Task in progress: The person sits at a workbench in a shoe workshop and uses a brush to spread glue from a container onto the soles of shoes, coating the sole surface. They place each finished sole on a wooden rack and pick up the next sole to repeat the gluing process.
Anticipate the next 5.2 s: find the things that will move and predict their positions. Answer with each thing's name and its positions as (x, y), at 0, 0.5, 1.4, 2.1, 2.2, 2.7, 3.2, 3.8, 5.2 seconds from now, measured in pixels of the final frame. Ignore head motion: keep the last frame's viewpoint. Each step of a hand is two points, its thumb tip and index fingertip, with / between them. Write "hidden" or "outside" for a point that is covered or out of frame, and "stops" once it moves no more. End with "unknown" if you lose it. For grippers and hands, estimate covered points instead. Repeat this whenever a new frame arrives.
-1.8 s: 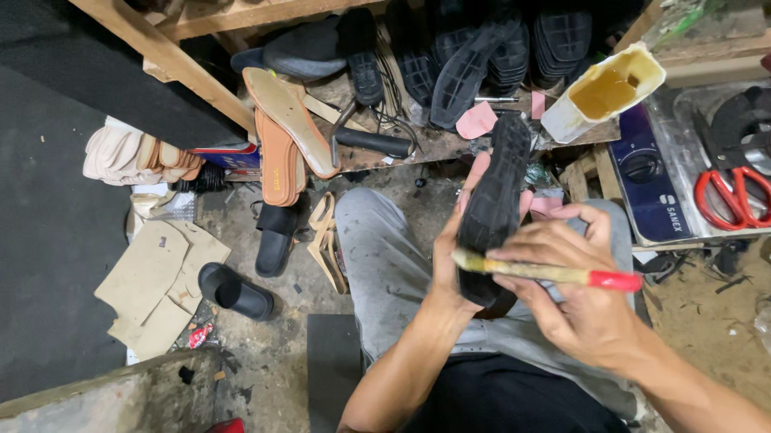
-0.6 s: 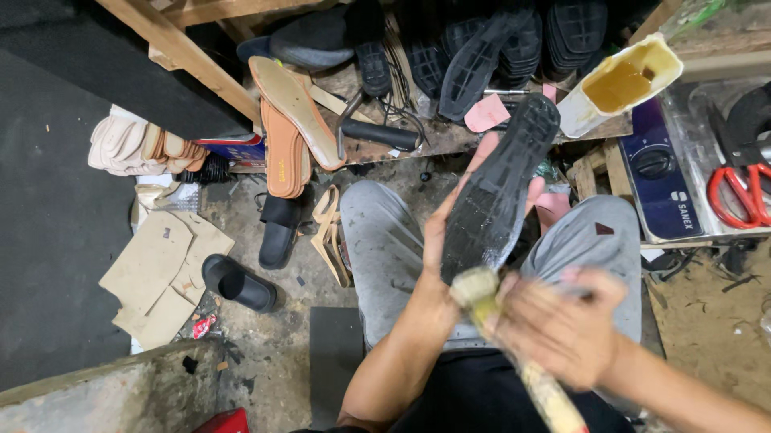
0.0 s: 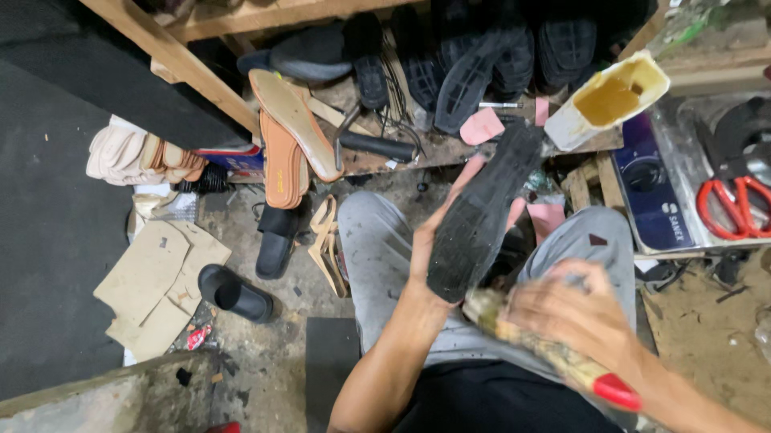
glue brush with red-tipped handle: (548, 349) (592, 198) (615, 81) (585, 213) (544, 264) (546, 347) (566, 299) (547, 305) (557, 243)
black rubber sole: (484, 210) (449, 197) (418, 276) (487, 284) (488, 267) (477, 259) (471, 256) (450, 248) (494, 211)
left hand: (457, 196)/(479, 159) (398, 195)/(434, 154) (395, 259)/(412, 227) (452, 247)/(490, 202) (430, 239)/(489, 202) (398, 230)/(484, 209) (383, 221)/(480, 206) (394, 219)/(457, 201) (414, 215)/(487, 185)
right hand: (543, 318)/(527, 300) (593, 205)/(560, 189) (598, 108)/(618, 105) (541, 229)/(538, 206) (526, 259)/(515, 231) (521, 294)/(509, 276) (545, 296)/(539, 267) (532, 285)/(511, 272) (523, 254)/(506, 236)

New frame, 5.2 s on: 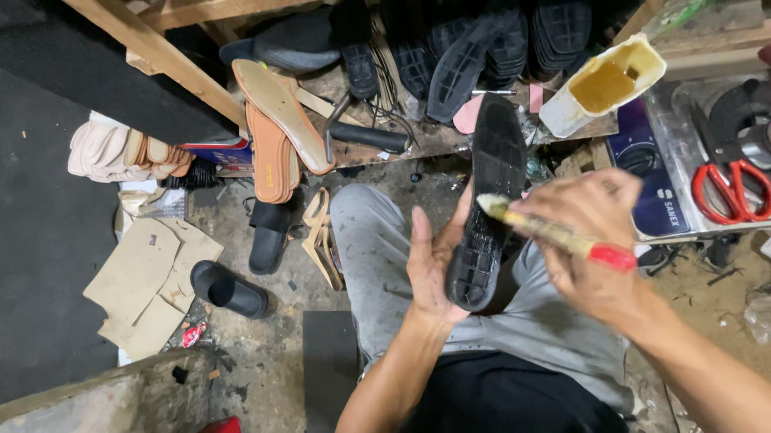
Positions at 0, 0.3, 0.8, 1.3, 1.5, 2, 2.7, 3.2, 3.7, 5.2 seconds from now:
glue brush with red-tipped handle: (554, 233) (541, 266) (489, 387) (553, 294) (511, 385) (535, 298) (597, 252) (627, 329) (646, 290) (682, 202)
black rubber sole: (489, 202) (487, 202) (482, 199) (499, 207) (488, 208) (506, 190) (496, 183) (462, 198) outside hidden
black rubber sole: (463, 63) (463, 63) (463, 63) (463, 63) (463, 63) (463, 63) (463, 63) (463, 63) (463, 63) (455, 190)
left hand: (409, 208)/(482, 176) (405, 205)/(483, 177) (399, 201)/(480, 175) (399, 195)/(493, 188) (396, 193)/(491, 189) (402, 192)/(497, 176) (394, 190)/(487, 174) (399, 172)/(462, 152) outside (430, 183)/(451, 148)
right hand: (520, 246)/(503, 228) (508, 275)/(489, 253) (492, 337)/(473, 322) (513, 298)/(504, 278) (504, 340)/(487, 319) (508, 301)/(497, 280) (554, 234)/(553, 220) (566, 299)/(568, 293) (599, 276)/(610, 266) (638, 204)/(641, 198)

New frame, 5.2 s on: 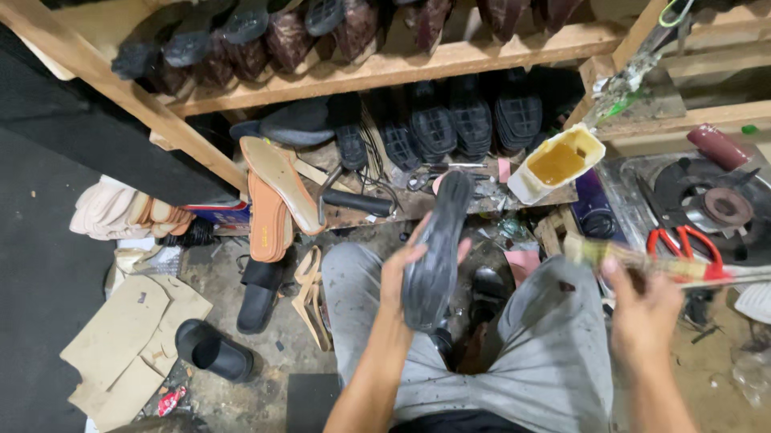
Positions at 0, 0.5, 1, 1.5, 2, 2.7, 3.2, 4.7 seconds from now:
glue brush with red-tipped handle: (644, 262) (572, 142) (607, 156) (526, 310) (512, 384) (532, 386) (617, 342) (620, 176)
black rubber sole: (437, 250) (395, 331) (425, 304) (468, 281) (477, 268) (470, 275) (461, 277) (447, 319)
left hand: (414, 243)/(433, 212) (372, 317)/(394, 285) (400, 287)/(417, 254) (444, 265)/(461, 226) (446, 257)/(463, 224) (439, 250)/(467, 218) (428, 255)/(469, 234) (430, 312)/(434, 257)
right hand: (606, 264)/(609, 258) (555, 162)/(576, 159) (582, 177)/(601, 175) (493, 311)/(485, 292) (499, 362)/(468, 338) (502, 365)/(487, 342) (550, 327)/(540, 313) (575, 208)/(582, 202)

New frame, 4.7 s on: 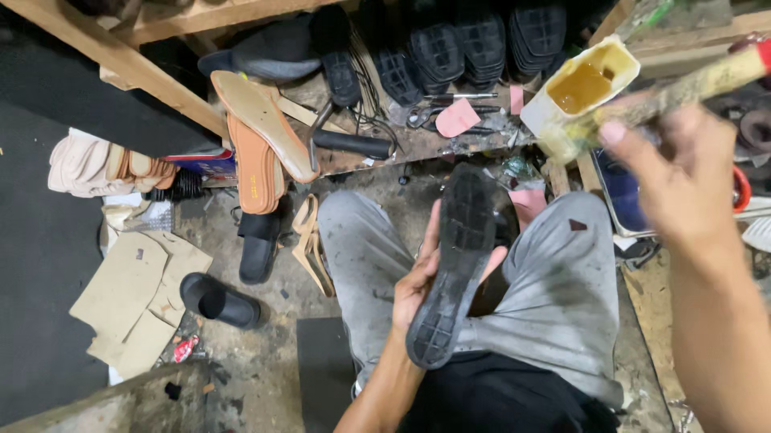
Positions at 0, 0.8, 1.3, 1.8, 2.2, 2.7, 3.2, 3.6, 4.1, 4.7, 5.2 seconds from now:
glue brush with red-tipped handle: (657, 100) (524, 301) (546, 361) (587, 208) (509, 269) (485, 398) (489, 383) (501, 398) (522, 311) (530, 270) (517, 380)
black rubber sole: (454, 265) (472, 248) (459, 255) (470, 255) (473, 234) (465, 220) (464, 205) (478, 214) (497, 176) (490, 160) (479, 184)
left hand: (437, 259)/(440, 201) (458, 253)/(467, 202) (437, 256)/(457, 210) (445, 251)/(468, 208) (445, 247)/(462, 205) (453, 229)/(455, 184) (424, 202)/(458, 170) (419, 183)/(494, 174) (422, 168)/(485, 145) (419, 166)/(487, 141) (418, 167)/(480, 140)
right hand: (599, 140)/(607, 133) (514, 278)/(497, 258) (531, 302)/(506, 291) (528, 246)/(518, 236) (503, 283)/(481, 266) (479, 343)/(460, 326) (492, 340)/(478, 320) (513, 340)/(486, 324) (503, 320)/(490, 307) (516, 282)/(501, 255) (494, 328)/(480, 306)

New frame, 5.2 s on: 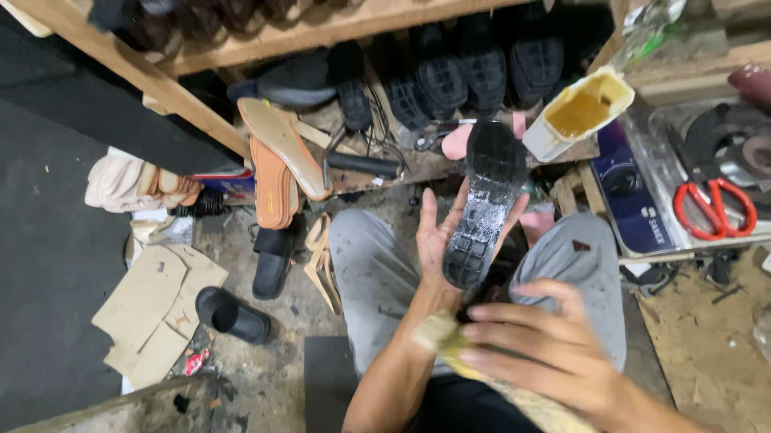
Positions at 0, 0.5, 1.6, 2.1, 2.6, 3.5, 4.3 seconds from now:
glue brush with red-tipped handle: (512, 391) (577, 288) (673, 324) (653, 313) (633, 293) (530, 248) (529, 251)
black rubber sole: (484, 204) (525, 199) hidden hidden outside stops
left hand: (424, 187)/(483, 162) (442, 192)/(522, 176) unknown
right hand: (491, 340)/(476, 316) (535, 268)/(532, 249) (639, 313)/(651, 304) (605, 301)/(615, 285) (587, 286)/(598, 269) (513, 247)/(511, 237) (512, 249)/(511, 240)

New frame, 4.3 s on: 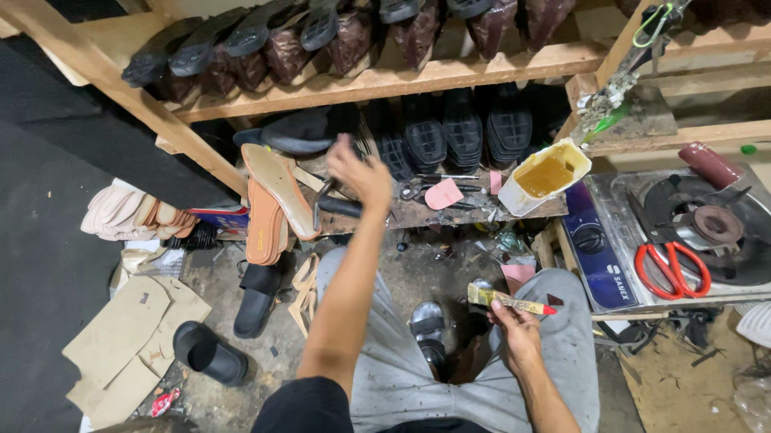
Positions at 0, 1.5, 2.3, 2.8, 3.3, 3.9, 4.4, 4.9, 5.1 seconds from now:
glue brush with red-tipped handle: (511, 302) (507, 302) (506, 301) (507, 300) (514, 300) (515, 299) (518, 301) (616, 224) (608, 152)
black rubber soles, small bunch: (352, 144) (386, 144) (398, 141) (399, 136) (341, 191) (366, 324) (359, 315) (352, 350) (364, 352)
left hand: (372, 161)/(348, 137) (440, 163)/(435, 118) (418, 144)/(421, 119) (417, 135)/(417, 120) (334, 200)/(329, 184) (386, 415)/(381, 373) (379, 349)/(359, 309) (344, 343)/(338, 328) (339, 348)/(327, 311)
right hand: (494, 299)/(493, 290) (492, 298)/(490, 292) (490, 299)/(488, 291) (491, 297)/(489, 291) (498, 298)/(496, 292) (503, 300)/(500, 294) (504, 302)/(502, 296) (578, 226)/(583, 215) (575, 167)/(583, 161)

